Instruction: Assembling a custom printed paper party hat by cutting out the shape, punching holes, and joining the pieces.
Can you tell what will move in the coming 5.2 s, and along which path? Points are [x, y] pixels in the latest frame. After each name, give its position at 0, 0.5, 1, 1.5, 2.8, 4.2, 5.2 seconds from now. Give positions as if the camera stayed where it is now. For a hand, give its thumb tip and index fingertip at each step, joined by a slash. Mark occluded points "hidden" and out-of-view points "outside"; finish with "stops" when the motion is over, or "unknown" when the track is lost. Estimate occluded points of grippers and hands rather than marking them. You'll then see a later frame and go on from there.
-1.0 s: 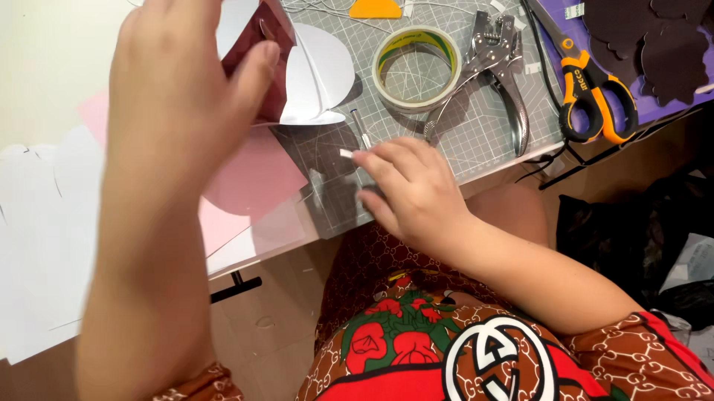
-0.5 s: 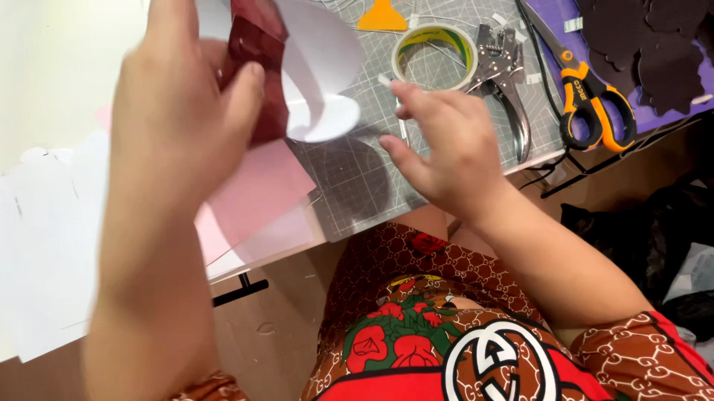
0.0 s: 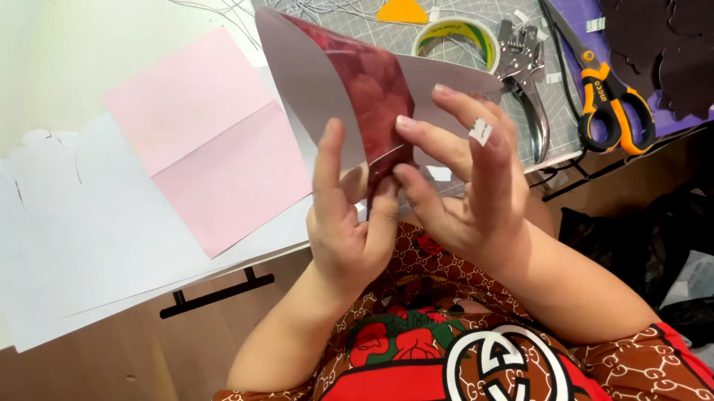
red printed paper party hat: [357, 111] [398, 116] [393, 121] [389, 133] [394, 139] [406, 138] [407, 137]
small white tape piece: [481, 131] [492, 144] [477, 169] [475, 182] hidden hidden hidden
left hand: [388, 184]/[334, 130] [414, 171]/[426, 173] [415, 168]/[390, 198] [421, 207]/[418, 165] [422, 221]/[421, 225] [430, 217]/[424, 227] [440, 218]/[431, 224]
right hand: [406, 166]/[491, 137] [442, 186]/[505, 144] [439, 195]/[491, 167] [448, 190]/[489, 176] [437, 218]/[435, 217] [449, 217]/[448, 204] [463, 216]/[450, 206]

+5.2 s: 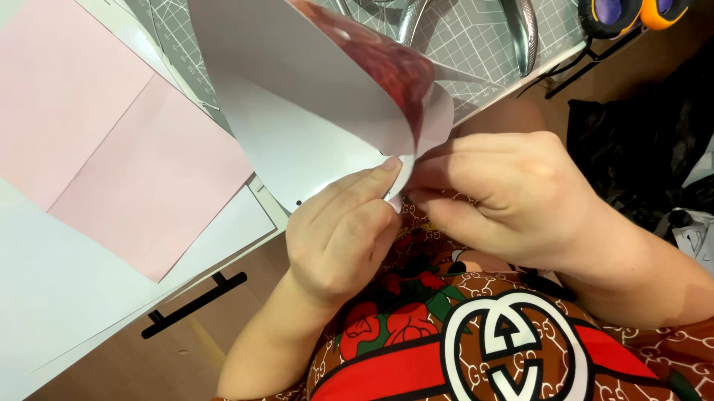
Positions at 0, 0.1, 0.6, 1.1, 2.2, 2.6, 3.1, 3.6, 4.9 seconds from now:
red printed paper party hat: [326, 98] [324, 98] [327, 98] [340, 95] [342, 88] [347, 87] [353, 92] [353, 88] [371, 92]
left hand: [392, 202]/[384, 210] [390, 199]/[383, 210] [390, 207]/[395, 210] [396, 208]/[391, 211] [407, 197]/[403, 206] [409, 196]/[408, 204] [424, 210]/[420, 213] [417, 207]/[415, 208] [417, 207]/[410, 216]
right hand: [427, 187]/[407, 179] [420, 201]/[406, 185] [425, 184]/[428, 203] [421, 189]/[427, 191] [423, 190]/[423, 182] [439, 187]/[426, 179] [443, 191]/[437, 189] [451, 194]/[441, 196] [429, 208]/[432, 201]

